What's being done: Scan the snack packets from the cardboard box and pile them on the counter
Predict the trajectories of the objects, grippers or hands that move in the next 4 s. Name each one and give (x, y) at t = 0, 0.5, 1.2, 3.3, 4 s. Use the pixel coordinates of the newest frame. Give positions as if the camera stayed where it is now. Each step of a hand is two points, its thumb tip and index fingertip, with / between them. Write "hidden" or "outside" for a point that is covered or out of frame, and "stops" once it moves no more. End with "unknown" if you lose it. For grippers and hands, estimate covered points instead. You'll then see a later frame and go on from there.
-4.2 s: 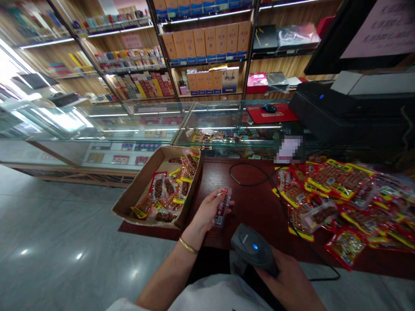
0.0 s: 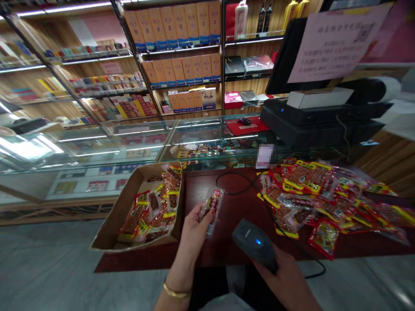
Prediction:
black handheld barcode scanner: (255, 243) (258, 251) (258, 251) (263, 247) (258, 243)
clear packet of dark snack: (212, 208) (221, 216) (228, 214) (297, 202) (297, 202)
small clear packet of dark snack: (154, 203) (154, 203) (154, 203) (154, 188) (216, 214)
left hand: (212, 212)/(209, 204) (218, 217)/(222, 210) (225, 215)/(228, 209) (157, 190)/(158, 183) (222, 218)/(221, 208)
right hand: (256, 259)/(251, 243) (260, 267)/(253, 252) (259, 267)/(252, 251) (260, 264)/(259, 257) (257, 258)/(254, 247)

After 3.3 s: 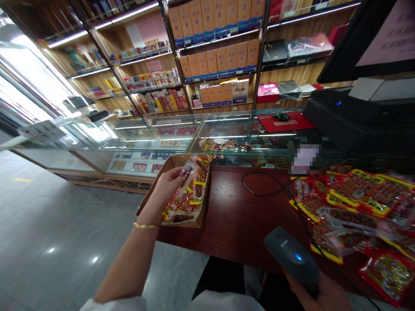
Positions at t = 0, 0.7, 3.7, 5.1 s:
small clear packet of dark snack: (185, 175) (243, 211) (358, 200) (358, 200)
yellow-edged snack stick packet: (166, 200) (166, 200) (224, 196) (243, 212)
left hand: (187, 176)/(188, 170) (248, 215)/(247, 206) (221, 196)/(221, 183) (246, 216)/(249, 208)
right hand: (287, 273)/(285, 266) (285, 267)/(280, 254) (290, 266)/(288, 267) (291, 266)/(286, 262)

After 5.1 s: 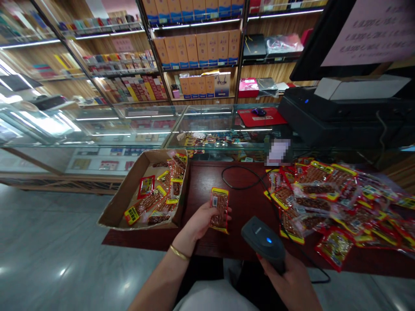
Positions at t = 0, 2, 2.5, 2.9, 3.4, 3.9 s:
yellow-edged snack stick packet: (219, 210) (310, 177) hidden hidden hidden hidden
small red snack packet: (147, 186) (147, 186) (143, 187) (144, 177) (220, 210) (212, 199)
left hand: (223, 213)/(226, 204) (316, 188)/(319, 177) (153, 180)/(152, 175) (153, 176)/(152, 173) (218, 211)/(222, 200) (213, 205)/(208, 203)

